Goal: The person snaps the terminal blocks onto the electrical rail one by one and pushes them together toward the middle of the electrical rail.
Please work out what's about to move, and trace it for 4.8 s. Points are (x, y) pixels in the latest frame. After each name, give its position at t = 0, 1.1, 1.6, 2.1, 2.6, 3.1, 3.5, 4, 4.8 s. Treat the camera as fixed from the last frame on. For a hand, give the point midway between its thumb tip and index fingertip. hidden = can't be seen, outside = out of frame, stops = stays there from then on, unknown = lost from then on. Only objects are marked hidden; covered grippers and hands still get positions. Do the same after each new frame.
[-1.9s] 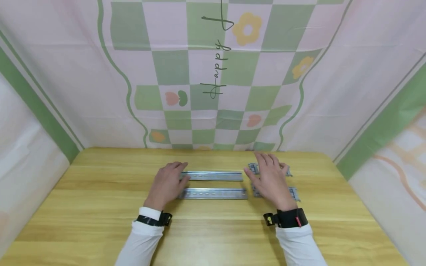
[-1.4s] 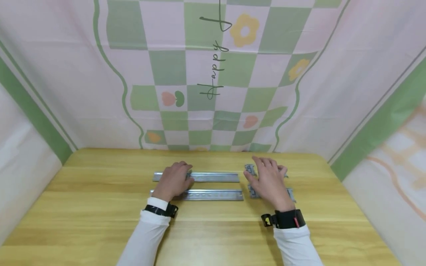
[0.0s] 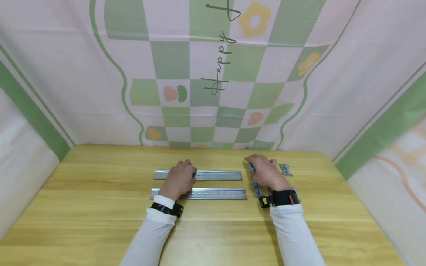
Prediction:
gray terminal block: (252, 168) (251, 168) (246, 159) (228, 164) (205, 166) (202, 170) (201, 171) (199, 173) (197, 172)
right hand: (257, 166) (257, 168) (249, 157) (235, 165) (213, 165) (209, 165) (209, 166) stops

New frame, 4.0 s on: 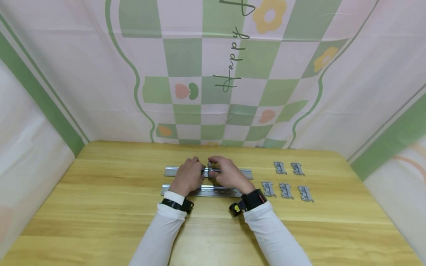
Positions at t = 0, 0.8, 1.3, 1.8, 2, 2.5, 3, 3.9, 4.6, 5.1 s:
right hand: (217, 165) (216, 166) (216, 166) (215, 167) (215, 167) (216, 168) (216, 168) (221, 165) (268, 159) (283, 163)

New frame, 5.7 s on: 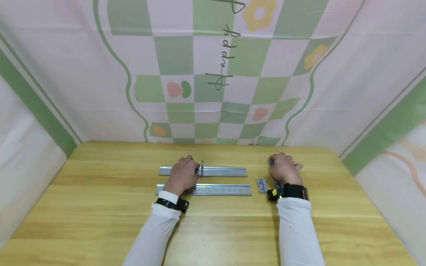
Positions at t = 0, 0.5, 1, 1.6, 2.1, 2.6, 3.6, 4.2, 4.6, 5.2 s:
gray terminal block: (272, 163) (270, 161) (264, 151) (256, 150) (248, 148) (240, 151) (219, 157) (209, 163) (206, 167) (204, 167)
right hand: (280, 165) (279, 163) (270, 150) (259, 153) (253, 149) (247, 150) (228, 155) (217, 161) (215, 163) (213, 164)

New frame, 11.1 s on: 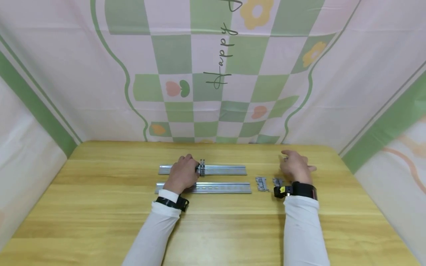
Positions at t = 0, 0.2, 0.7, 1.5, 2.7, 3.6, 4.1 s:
gray terminal block: (289, 163) (289, 163) (289, 162) (287, 162) (279, 164) (259, 157) (247, 155)
right hand: (293, 159) (296, 162) (295, 163) (294, 164) (286, 165) (263, 157) (252, 155)

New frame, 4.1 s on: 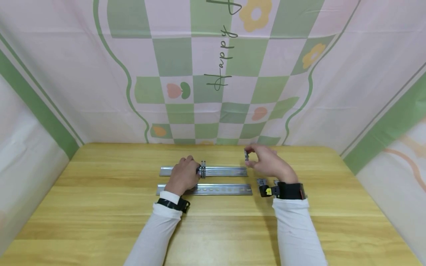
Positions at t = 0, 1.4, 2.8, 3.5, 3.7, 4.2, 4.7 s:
gray terminal block: (247, 156) (210, 166) stops
right hand: (253, 156) (218, 163) (215, 165) stops

